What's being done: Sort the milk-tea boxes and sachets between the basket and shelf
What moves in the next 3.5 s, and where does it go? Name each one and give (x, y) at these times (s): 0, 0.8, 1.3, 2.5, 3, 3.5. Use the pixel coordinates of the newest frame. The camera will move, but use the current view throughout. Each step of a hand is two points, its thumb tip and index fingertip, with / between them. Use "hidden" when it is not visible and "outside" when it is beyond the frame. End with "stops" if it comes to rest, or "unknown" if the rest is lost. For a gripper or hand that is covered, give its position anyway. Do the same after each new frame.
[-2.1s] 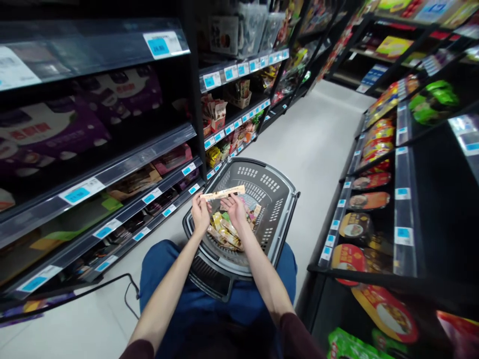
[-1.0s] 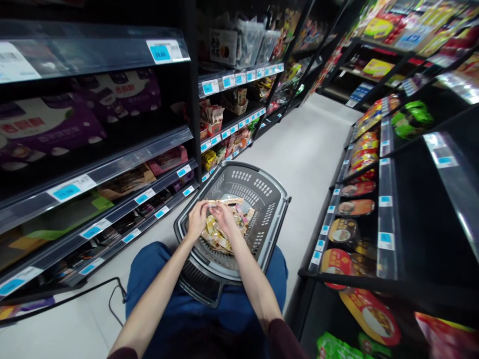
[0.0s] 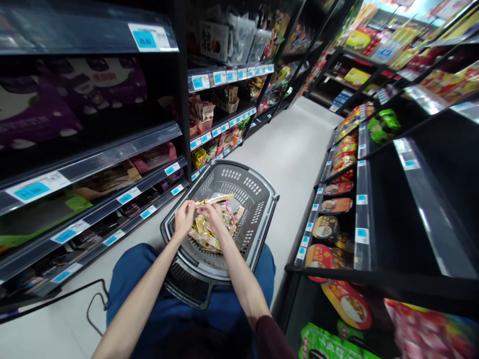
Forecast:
beige milk-tea sachet: (215, 200) (215, 201) (216, 200) (109, 186) hidden hidden
left hand: (194, 204)/(196, 205) (192, 203)/(195, 206) (198, 206)/(199, 207) (91, 198)/(96, 191) unknown
right hand: (203, 204)/(204, 204) (216, 198)/(207, 203) (210, 198)/(206, 202) (173, 234)/(175, 228) (173, 235)/(175, 229) (174, 237)/(176, 232)

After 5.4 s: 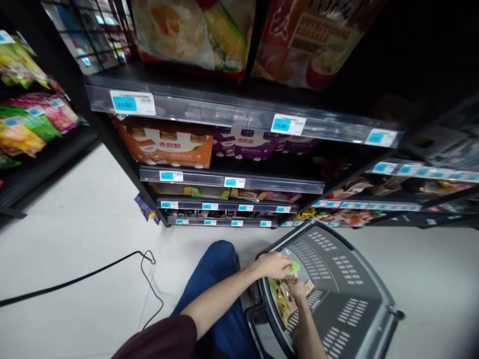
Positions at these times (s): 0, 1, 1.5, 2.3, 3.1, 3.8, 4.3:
green milk-tea sachet: (293, 267) (306, 267) (302, 253) (305, 252) stops
left hand: (289, 268)/(290, 271) (286, 270)/(292, 268) (288, 256)/(292, 256) (296, 255)/(295, 255) (297, 258)/(294, 257) stops

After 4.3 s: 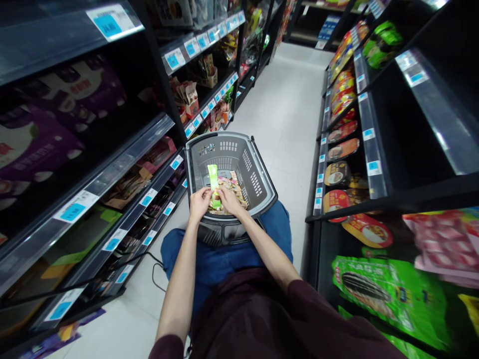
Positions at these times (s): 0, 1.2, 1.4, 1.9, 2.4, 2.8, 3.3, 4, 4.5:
green milk-tea sachet: (214, 182) (215, 179) (215, 183) (217, 184) (218, 186) (232, 182) stops
left hand: (212, 191)/(213, 190) (217, 194)/(212, 189) (215, 193)/(214, 188) (212, 192)/(213, 190) (211, 195)/(214, 192) (219, 201)/(217, 191) stops
right hand: (218, 190)/(218, 195) (218, 191)/(215, 194) (216, 191)/(215, 189) (214, 194)/(219, 199) (217, 195)/(220, 203) (230, 187)/(228, 194) (219, 195)/(223, 198) stops

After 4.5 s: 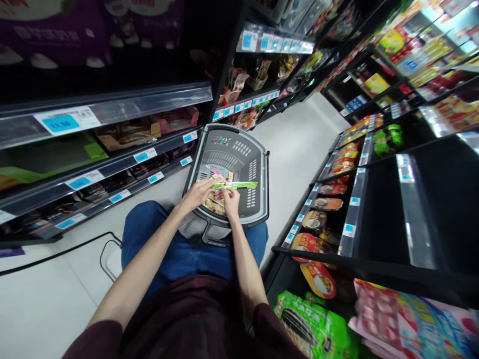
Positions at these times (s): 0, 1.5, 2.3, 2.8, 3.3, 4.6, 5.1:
right hand: (222, 186)/(219, 194) (221, 185)/(220, 192) (234, 184)/(218, 196) stops

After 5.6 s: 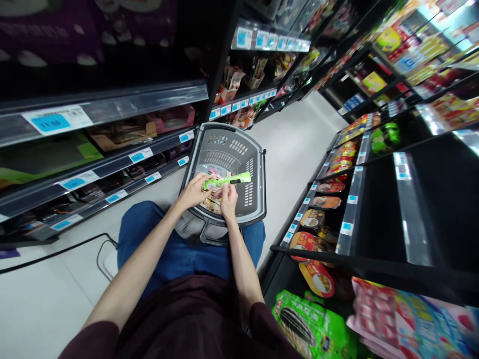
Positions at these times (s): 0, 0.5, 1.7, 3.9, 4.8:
yellow milk-tea sachet: hidden hidden hidden (197, 193) (220, 191)
left hand: (210, 189)/(214, 178) (204, 187)/(210, 185) (5, 152)/(8, 151) (199, 200)/(204, 192) (200, 194)/(200, 198)
right hand: (224, 184)/(222, 190) (208, 192)/(207, 197) (202, 201)/(200, 204) unknown

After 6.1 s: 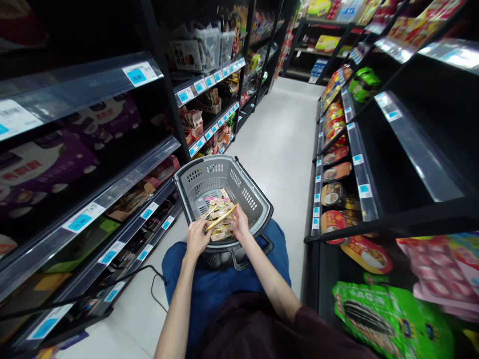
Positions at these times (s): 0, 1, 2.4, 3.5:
yellow milk-tea sachet: (222, 217) (222, 215) (229, 220) (64, 313)
left hand: (210, 228)/(209, 228) (205, 231)/(208, 230) (215, 229)/(215, 221) (59, 331)/(62, 316)
right hand: (237, 203)/(235, 207) (232, 207)/(233, 208) (228, 212)/(232, 214) (223, 223)/(222, 219)

